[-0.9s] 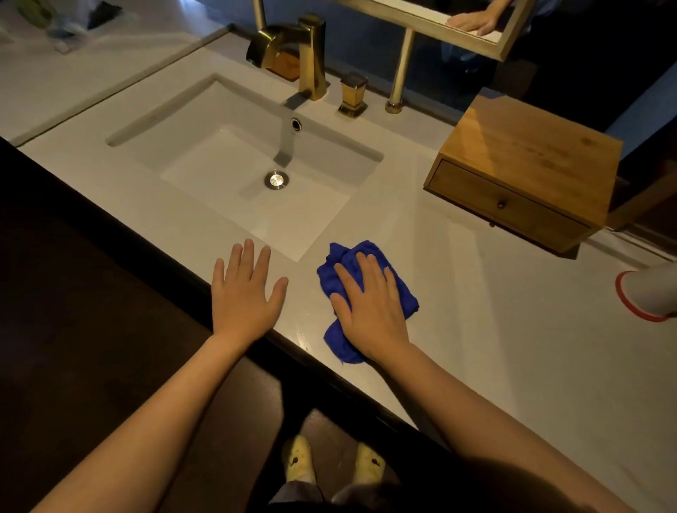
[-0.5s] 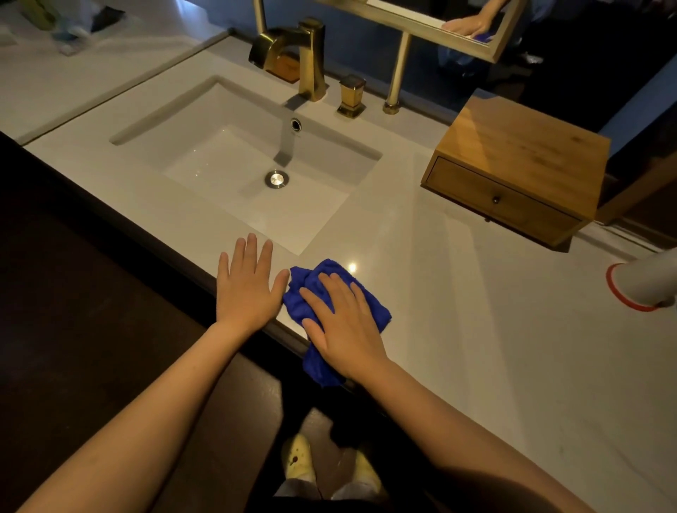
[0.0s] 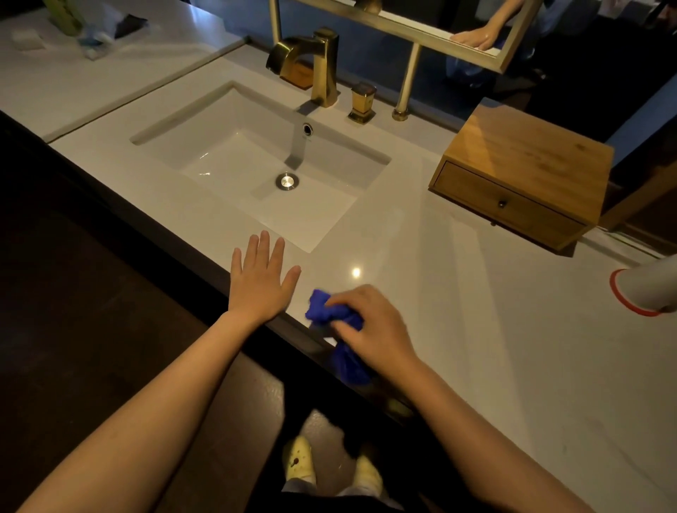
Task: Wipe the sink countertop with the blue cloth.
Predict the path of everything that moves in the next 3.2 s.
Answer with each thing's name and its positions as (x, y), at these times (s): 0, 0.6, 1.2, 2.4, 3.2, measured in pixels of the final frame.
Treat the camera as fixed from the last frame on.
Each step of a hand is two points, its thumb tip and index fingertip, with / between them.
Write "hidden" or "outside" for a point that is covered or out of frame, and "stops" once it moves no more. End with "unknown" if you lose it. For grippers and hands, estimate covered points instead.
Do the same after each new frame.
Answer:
blue cloth: (338, 328) (392, 294) (315, 300) (421, 216) (308, 288)
left hand: (294, 266)/(276, 236) (294, 266)/(276, 236) (280, 257)/(276, 233) (264, 258)/(256, 231) (261, 256)/(254, 231)
right hand: (334, 320)/(325, 302) (384, 292)/(383, 270) (282, 313)/(301, 276) (404, 212)/(413, 201) (286, 310)/(285, 276)

